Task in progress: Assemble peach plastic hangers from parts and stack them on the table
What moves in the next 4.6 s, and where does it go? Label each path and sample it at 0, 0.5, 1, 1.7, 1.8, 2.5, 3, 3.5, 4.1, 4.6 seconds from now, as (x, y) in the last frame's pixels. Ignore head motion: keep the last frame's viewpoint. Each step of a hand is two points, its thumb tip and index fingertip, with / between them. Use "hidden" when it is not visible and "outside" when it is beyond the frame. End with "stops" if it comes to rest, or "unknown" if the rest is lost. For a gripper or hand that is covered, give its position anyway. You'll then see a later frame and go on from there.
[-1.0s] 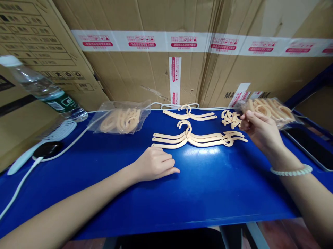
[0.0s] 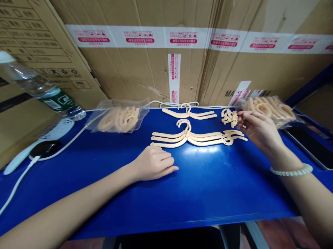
peach plastic hanger: (188, 113) (188, 113) (188, 113) (190, 114) (190, 114) (203, 102) (198, 144) (185, 138) stops
peach hooked hanger end piece: hidden hidden hidden hidden hidden hidden hidden hidden (233, 114) (222, 117)
left hand: (179, 165)/(165, 167) (178, 165)/(168, 165) (177, 163)/(166, 166) (156, 133)/(156, 132) (155, 131)/(154, 130) (147, 123)/(148, 120) (170, 147)/(177, 145) (162, 151)/(169, 149) (162, 151)/(168, 148) (159, 149)/(166, 145)
right hand: (240, 114)/(240, 114) (243, 114)/(242, 113) (265, 108)/(265, 107) (217, 116)/(211, 114) (215, 116)/(210, 115) (226, 115)/(230, 114) (227, 158)/(231, 153) (229, 120)/(227, 118) (234, 110)/(231, 111) (231, 124)/(231, 122)

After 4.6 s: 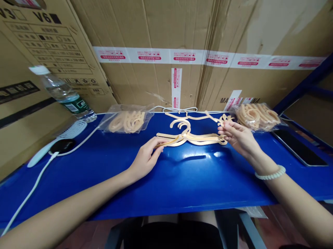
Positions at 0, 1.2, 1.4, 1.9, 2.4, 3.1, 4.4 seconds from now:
peach plastic hanger: (185, 136) (185, 137) (185, 137) (185, 133) (187, 144) (187, 142) (188, 140)
peach hooked hanger end piece: (216, 120) (224, 127) (226, 127) (238, 123) (229, 143) stops
left hand: (164, 146)/(169, 143) (163, 147)/(168, 145) (163, 146)/(168, 145) (163, 146)/(166, 144) (164, 149)/(165, 150) (164, 151)/(168, 147) (169, 163)/(172, 163)
right hand: (223, 125)/(224, 124) (216, 136)/(218, 138) (215, 135)/(219, 138) (237, 121)/(235, 122) (230, 143)/(231, 142) (228, 141)/(233, 142) (231, 160)/(232, 159)

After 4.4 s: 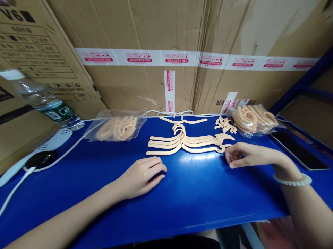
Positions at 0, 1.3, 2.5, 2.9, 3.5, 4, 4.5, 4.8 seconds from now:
peach plastic hanger: (183, 121) (183, 121) hidden (193, 119) (183, 146) (181, 146) (182, 147) (181, 142)
peach hooked hanger end piece: hidden hidden (226, 130) (251, 125) (253, 152) (237, 165) (228, 168) (236, 171)
left hand: (162, 174)/(166, 174) (158, 161)/(163, 160) unknown
right hand: (229, 168)/(230, 166) (231, 162)/(229, 159) (216, 125)/(214, 126) (240, 105)/(233, 105) (222, 138)/(224, 132) (218, 144)/(220, 143) (215, 148)/(219, 146) (216, 147)/(220, 144)

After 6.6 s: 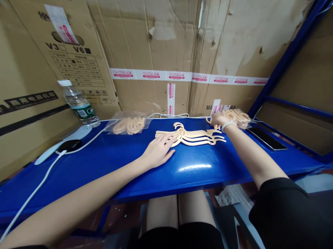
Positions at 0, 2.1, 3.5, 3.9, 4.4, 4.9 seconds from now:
peach plastic hanger: (182, 141) (182, 141) (182, 141) (182, 141) (182, 141) (183, 127)
peach hooked hanger end piece: (216, 141) (216, 141) (216, 141) (216, 141) (216, 141) (208, 126)
peach hooked hanger end piece: hidden hidden hidden (172, 132) (152, 131) (149, 128)
left hand: (174, 149)/(177, 140) (181, 159)/(186, 155) (180, 157)/(185, 154) (179, 142)/(178, 139) (160, 131)/(160, 133) (162, 130)/(160, 130)
right hand: (204, 118)/(206, 118) (214, 119)/(210, 119) unknown

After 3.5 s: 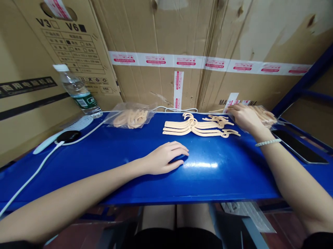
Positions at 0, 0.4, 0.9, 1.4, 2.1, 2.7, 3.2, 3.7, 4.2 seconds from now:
peach plastic hanger: (191, 131) (191, 131) (191, 131) (190, 125) (196, 124) (203, 126) (202, 131) (199, 123) (192, 129)
peach hooked hanger end piece: (229, 134) (229, 134) (229, 134) (228, 128) hidden hidden hidden hidden (246, 143)
peach hooked hanger end piece: hidden (176, 130) (152, 127) (148, 123) (145, 121) (151, 123) (151, 125) (146, 127) (150, 143)
left hand: (183, 161)/(190, 158) (183, 143)/(183, 138) (162, 127)/(162, 130) (165, 127)/(162, 127) (164, 125)/(159, 126) (167, 127)/(161, 130) (167, 131)/(162, 132) (165, 127)/(159, 130) (185, 170)/(192, 163)

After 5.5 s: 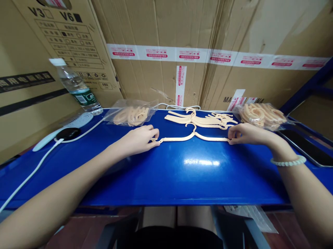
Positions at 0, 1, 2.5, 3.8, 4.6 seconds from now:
peach hooked hanger end piece: (233, 140) (240, 139) stops
peach hooked hanger end piece: (156, 141) (147, 140) stops
peach hooked hanger end piece: hidden hidden hidden (220, 109) (166, 132)
left hand: (160, 141)/(156, 140) (179, 160)/(186, 159) (181, 160)/(187, 161) (181, 159)/(186, 162) (178, 134)/(177, 140)
right hand: (229, 142)/(231, 142) (326, 144)/(324, 140) (328, 133)/(324, 122) (228, 109)/(227, 111) (191, 133)/(191, 136)

